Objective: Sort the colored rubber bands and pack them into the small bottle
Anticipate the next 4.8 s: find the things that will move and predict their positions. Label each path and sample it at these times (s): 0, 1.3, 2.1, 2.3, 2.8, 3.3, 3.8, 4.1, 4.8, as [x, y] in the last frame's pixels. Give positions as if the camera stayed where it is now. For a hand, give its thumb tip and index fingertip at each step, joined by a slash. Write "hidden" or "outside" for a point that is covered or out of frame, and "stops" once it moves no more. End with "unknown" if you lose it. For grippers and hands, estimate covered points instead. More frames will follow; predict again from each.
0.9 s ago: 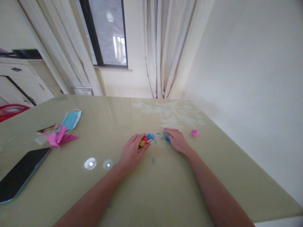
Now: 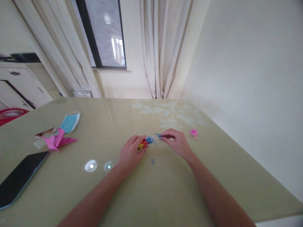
small pinch of blue rubber bands: [160, 136] [155, 140] hidden hidden hidden hidden hidden hidden hidden
bunch of blue rubber bands: hidden hidden hidden hidden [163, 137] [165, 136] [162, 138] [160, 138] [158, 141]
right hand: [161, 137]/[158, 136] [156, 138]/[158, 136] [156, 141]/[154, 134] [160, 137]/[158, 132] [169, 143]/[171, 134] [166, 140]/[164, 134] [160, 139]/[155, 136] [159, 141]/[155, 135] [159, 143]/[153, 139]

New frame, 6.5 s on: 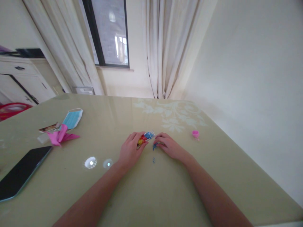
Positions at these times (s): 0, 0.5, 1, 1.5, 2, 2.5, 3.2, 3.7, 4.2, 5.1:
small clear bottle of colored bands: [145, 138] [145, 139] [148, 143] [149, 143] [148, 141] [147, 139] [147, 139] [149, 142] [151, 148] [148, 143]
bunch of blue rubber bands: [155, 146] [162, 135] [156, 141] [157, 141] hidden hidden hidden hidden hidden hidden
blue rubber band: [154, 161] [154, 161] [154, 161] [154, 161] [154, 161] [154, 158] [162, 133] [158, 138] hidden hidden
left hand: [145, 141]/[145, 133] [144, 142]/[145, 135] [148, 146]/[149, 138] [149, 146]/[150, 138] [148, 144]/[149, 136] [147, 142]/[146, 134] [147, 143]/[148, 134] [147, 144]/[149, 136] [151, 149]/[155, 142] [150, 146]/[150, 137]
right hand: [158, 144]/[153, 145] [163, 136]/[161, 137] [157, 140]/[156, 141] [157, 140]/[161, 139] [162, 135]/[165, 134] [154, 156]/[154, 157] [162, 134]/[162, 135] [158, 138]/[155, 140] [156, 145]/[159, 141] [161, 137]/[155, 142]

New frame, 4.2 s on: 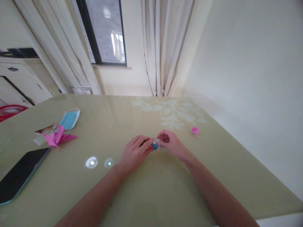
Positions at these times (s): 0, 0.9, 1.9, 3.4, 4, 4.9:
small clear bottle of colored bands: [151, 146] [147, 141] [142, 133] [151, 140] [152, 141] [149, 142]
pink bottle cap: [195, 131] [195, 131] [194, 130] [161, 139] [161, 139] [159, 137]
left hand: [151, 147]/[154, 141] [150, 144]/[150, 135] [140, 131]/[142, 128] [148, 143]/[153, 136] stops
right hand: [156, 143]/[159, 139] [161, 135]/[154, 140] [189, 131]/[192, 129] [157, 143]/[158, 135] [163, 132]/[159, 134] [159, 136]/[160, 141]

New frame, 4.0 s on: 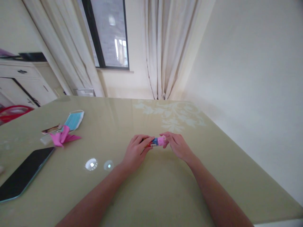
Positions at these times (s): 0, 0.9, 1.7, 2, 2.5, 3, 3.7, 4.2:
small clear bottle of colored bands: [152, 143] [150, 144] [153, 140] [157, 136] [191, 126] stops
pink bottle cap: [161, 141] [159, 139] [155, 131] [158, 129] [193, 120] stops
left hand: [150, 145]/[154, 138] [150, 144]/[153, 136] [153, 144]/[152, 135] [149, 142]/[149, 133] [147, 141]/[147, 136] [149, 141]/[144, 147] [152, 146]/[141, 153] [149, 159]/[156, 159]
right hand: [163, 134]/[159, 137] [159, 138]/[160, 143] [153, 141]/[153, 135] [157, 136]/[157, 131] [189, 125]/[190, 124] [187, 127]/[190, 125] [155, 142]/[156, 134] [140, 162]/[137, 147]

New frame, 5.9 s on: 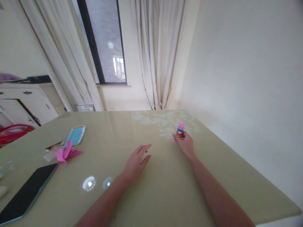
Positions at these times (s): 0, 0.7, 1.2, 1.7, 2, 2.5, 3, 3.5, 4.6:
small clear bottle of colored bands: [180, 132] [149, 152] [148, 152] [147, 151] [148, 152] [149, 151] [148, 150] stops
pink bottle cap: [181, 127] [159, 146] [158, 144] [157, 145] [158, 146] [159, 145] [160, 143] stops
left hand: [147, 155]/[151, 145] [149, 156]/[148, 147] [150, 154]/[148, 150] [149, 154]/[147, 147] [150, 154]/[148, 148] [149, 152]/[146, 146] [143, 143]/[146, 152] [144, 143]/[145, 148] [152, 154]/[150, 147]
right hand: [173, 134]/[176, 135] [155, 144]/[158, 148] [155, 144]/[154, 146] [155, 148]/[154, 136] [155, 146]/[154, 141] [158, 148]/[155, 137] [159, 147]/[156, 138] [161, 144]/[158, 136] [159, 144]/[160, 138]

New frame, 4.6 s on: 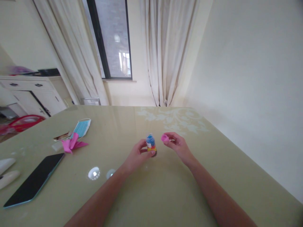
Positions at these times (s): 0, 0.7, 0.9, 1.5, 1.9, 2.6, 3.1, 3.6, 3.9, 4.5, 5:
small clear bottle of colored bands: [151, 145] [155, 151] [155, 150] [155, 149] [154, 148] [152, 146] [152, 141] [148, 135] stops
pink bottle cap: [165, 139] [172, 138] [173, 138] [178, 137] [186, 136] stops
left hand: [156, 151]/[154, 143] [159, 157]/[159, 146] [158, 155]/[158, 145] [158, 156]/[157, 149] [158, 153]/[156, 147] [156, 150]/[154, 144] [149, 142]/[140, 134] [143, 138]/[141, 134] [146, 142]/[145, 139] [145, 141]/[139, 138] [146, 141]/[144, 138]
right hand: [163, 141]/[164, 135] [157, 150]/[156, 144] [157, 149]/[156, 145] [176, 137]/[179, 136] [185, 137]/[187, 135] [183, 135]/[184, 130] [153, 144]/[153, 140] [151, 138]/[153, 132] [152, 138]/[155, 132] [152, 137]/[155, 131] [152, 137]/[153, 129]

